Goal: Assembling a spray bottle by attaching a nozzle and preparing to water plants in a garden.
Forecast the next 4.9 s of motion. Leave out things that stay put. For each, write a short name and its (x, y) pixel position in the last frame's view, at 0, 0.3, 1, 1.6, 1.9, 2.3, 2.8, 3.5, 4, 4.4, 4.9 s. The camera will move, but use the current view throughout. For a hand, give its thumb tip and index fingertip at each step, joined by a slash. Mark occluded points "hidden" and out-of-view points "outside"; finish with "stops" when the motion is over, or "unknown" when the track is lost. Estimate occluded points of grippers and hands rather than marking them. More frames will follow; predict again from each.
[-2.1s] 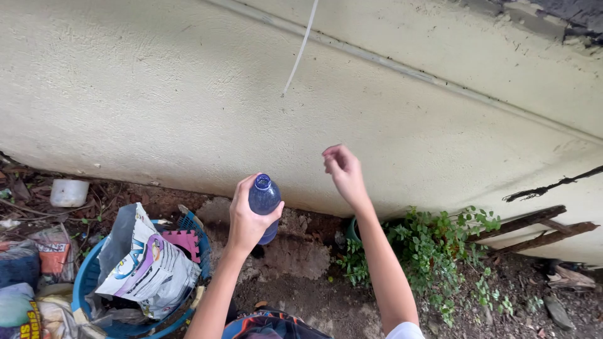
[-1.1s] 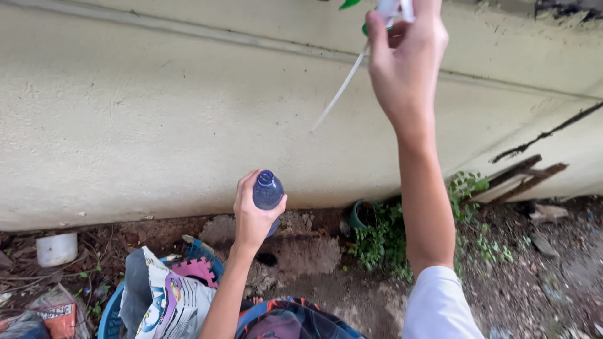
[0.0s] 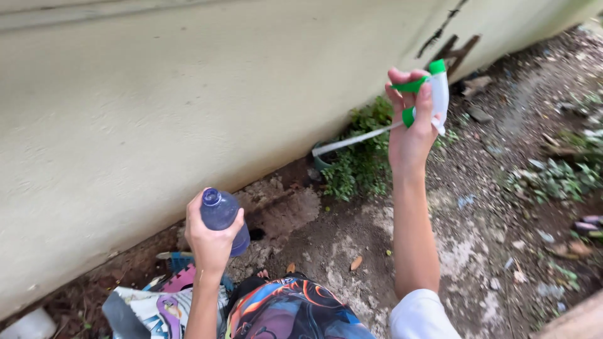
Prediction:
translucent blue plastic bottle: (222, 217) (264, 200) (326, 189) (366, 195) (375, 196) (386, 201) (388, 203) (373, 213) (367, 211) (365, 202) (369, 200)
white and green spray nozzle with tube: (432, 97) (460, 149) (546, 209) outside outside outside outside (524, 207) (596, 186) outside outside
left hand: (240, 211)/(208, 191) (282, 199)/(256, 172) (340, 193)/(325, 162) (379, 201)/(371, 168) (387, 203)/(380, 170) (398, 209)/(394, 175) (400, 211)/(395, 178) (386, 220)/(376, 187) (381, 216)/(367, 186) (380, 209)/(365, 179) (384, 208)/(369, 176)
right hand: (423, 86)/(415, 72) (474, 134)/(448, 134) (574, 186)/(555, 179) outside outside outside outside (550, 191)/(525, 180) outside/(588, 161) outside outside

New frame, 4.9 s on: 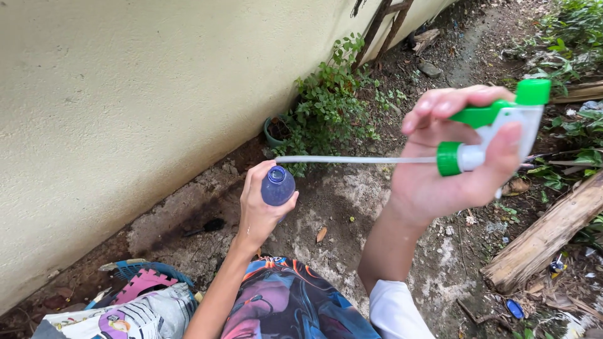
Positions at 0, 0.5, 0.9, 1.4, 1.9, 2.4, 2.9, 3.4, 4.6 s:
translucent blue plastic bottle: (278, 189) (276, 187) (282, 187) (280, 189) (276, 186) (277, 180) (280, 182) (276, 188) (283, 206)
white and green spray nozzle with tube: (499, 130) (487, 136) (318, 120) (281, 144) (285, 142) (290, 138) (294, 140) (287, 145) (302, 153)
left hand: (297, 195)/(272, 163) (295, 192)/(270, 160) (301, 193)/(276, 160) (299, 194)/(278, 156) (297, 189)/(271, 151) (298, 183)/(270, 148) (304, 185)/(275, 151) (298, 188)/(269, 154) (307, 216)/(285, 166)
right hand: (520, 129)/(468, 114) (503, 136)/(454, 113) (302, 121)/(294, 102) (268, 164)/(267, 131) (281, 173)/(280, 152) (288, 165)/(293, 154) (293, 166)/(298, 148) (273, 174)/(273, 150) (288, 191)/(282, 165)

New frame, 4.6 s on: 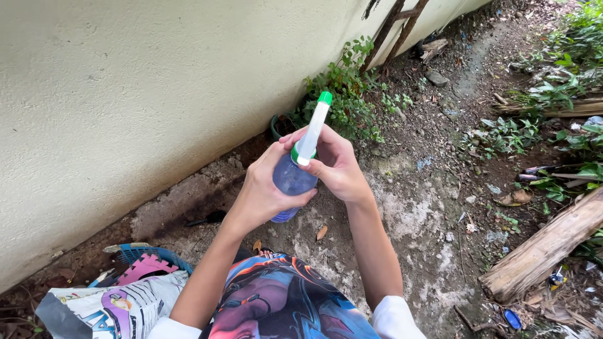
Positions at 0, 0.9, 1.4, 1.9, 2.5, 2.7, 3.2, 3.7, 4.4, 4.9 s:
translucent blue plastic bottle: (292, 182) (300, 182) (306, 170) (303, 188) (300, 179) (306, 184) (318, 179) (304, 175) (309, 182) (299, 197)
white and green spray nozzle with tube: (313, 130) (321, 125) (317, 125) (318, 124) (306, 125) (315, 131) (319, 109) (236, 110) (245, 127) (272, 150)
left hand: (314, 193)/(295, 143) (323, 190)/(303, 141) (309, 171)/(297, 141) (324, 196)/(310, 138) (320, 178)/(302, 137) (327, 186)/(310, 143) (336, 176)/(323, 136) (246, 124)/(267, 116) (264, 148)/(271, 160) (307, 156)/(298, 148)
right hand: (298, 164)/(294, 141) (304, 158)/(313, 139) (295, 151)/(317, 136) (322, 161)/(293, 146) (293, 153)/(296, 136) (316, 164)/(304, 142) (340, 198)/(307, 189) (357, 195)/(347, 182) (358, 188)/(343, 180) (320, 193)/(299, 196)

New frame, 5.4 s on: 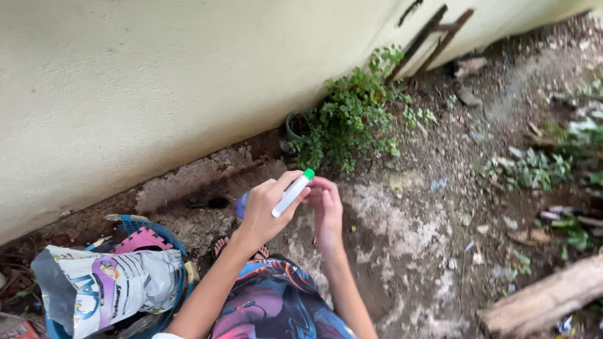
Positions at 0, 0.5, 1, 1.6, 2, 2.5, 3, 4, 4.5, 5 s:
translucent blue plastic bottle: (245, 205) (253, 209) (261, 212) hidden hidden hidden hidden hidden hidden hidden
white and green spray nozzle with tube: (293, 193) (306, 215) (304, 213) (286, 215) (281, 212) (284, 218) (286, 210) (295, 203) (324, 204) (352, 193)
left hand: (307, 191)/(303, 175) (323, 221)/(319, 214) (322, 218)/(321, 204) (298, 203)/(297, 198) (293, 201)/(289, 196) (301, 207)/(297, 202) (303, 199)/(298, 196) (309, 192)/(306, 188) (336, 199)/(335, 190) (369, 186)/(366, 181)
right hand: (323, 191)/(313, 181) (326, 211)/(321, 202) (323, 200)/(325, 201) (294, 190)/(298, 192) (287, 183)/(297, 195) (298, 193)/(300, 197) (313, 191)/(304, 188) (311, 187)/(305, 188) (345, 184)/(334, 180) (378, 183)/(365, 165)

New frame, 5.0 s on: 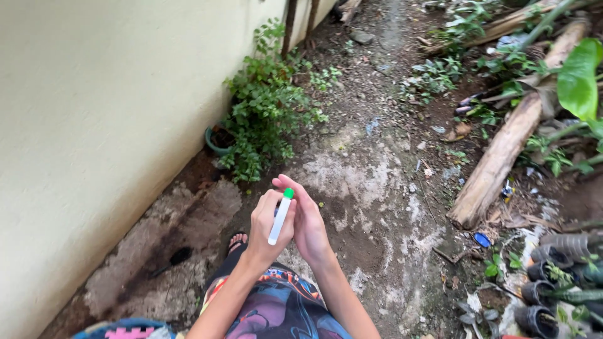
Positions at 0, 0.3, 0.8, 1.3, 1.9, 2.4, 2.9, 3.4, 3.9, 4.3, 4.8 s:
translucent blue plastic bottle: hidden hidden (313, 170) (371, 156) (389, 152) (404, 156) (398, 177) (399, 172) (367, 190) (393, 158) (437, 124)
white and green spray nozzle with tube: (281, 216) (301, 198) (355, 174) (431, 160) (447, 104) (451, 146) (437, 187) (437, 181) (401, 181) (425, 156) (466, 122)
left hand: (293, 201)/(288, 198) (315, 185)/(311, 180) (371, 169)/(366, 153) (355, 174)/(372, 146) (383, 158)/(397, 146) (391, 189)/(397, 150) (382, 209)/(399, 168) (374, 171)/(376, 177) (357, 181)/(361, 198) (379, 153)/(379, 174) (416, 123)/(418, 140)
right hand: (300, 193)/(281, 179) (326, 194)/(314, 171) (326, 176)/(342, 162) (400, 144)/(420, 136) (454, 110)/(462, 97) (459, 120)/(449, 114) (443, 152)/(435, 156) (439, 162)/(431, 167) (417, 143)/(411, 150) (443, 119)/(436, 125) (485, 89)/(481, 91)

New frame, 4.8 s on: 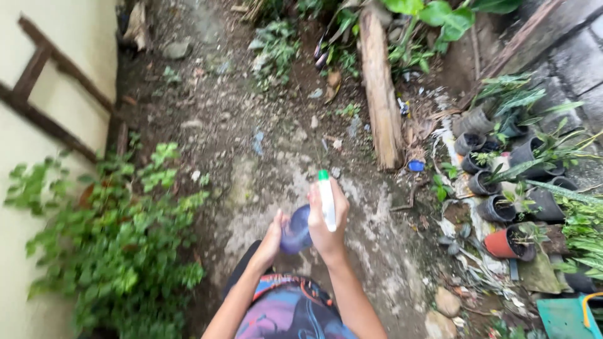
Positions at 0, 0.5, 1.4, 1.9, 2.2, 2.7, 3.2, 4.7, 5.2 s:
translucent blue plastic bottle: (298, 230) (311, 156) (336, 95) (357, 75) (356, 67) (336, 49) (324, 63) (326, 78) (334, 84)
white and green spray nozzle with tube: (327, 200) (340, 132) (362, 76) (380, 58) (377, 52) (352, 29) (337, 35) (348, 55) (368, 68)
left hand: (279, 212)/(297, 223) (299, 154)/(306, 162) (323, 105)/(331, 116) (342, 85)/(347, 96) (342, 79)/(349, 90) (329, 62)/(338, 72) (321, 76)/(330, 88) (323, 93)/(332, 105) (323, 97)/(329, 112)
right hand: (314, 192)/(312, 192) (336, 98)/(333, 104) (363, 36)/(361, 42) (383, 20)/(379, 25) (380, 7)/(378, 14) outside (334, 5)/(335, 13) (345, 25)/(345, 29) (366, 33)/(364, 37)

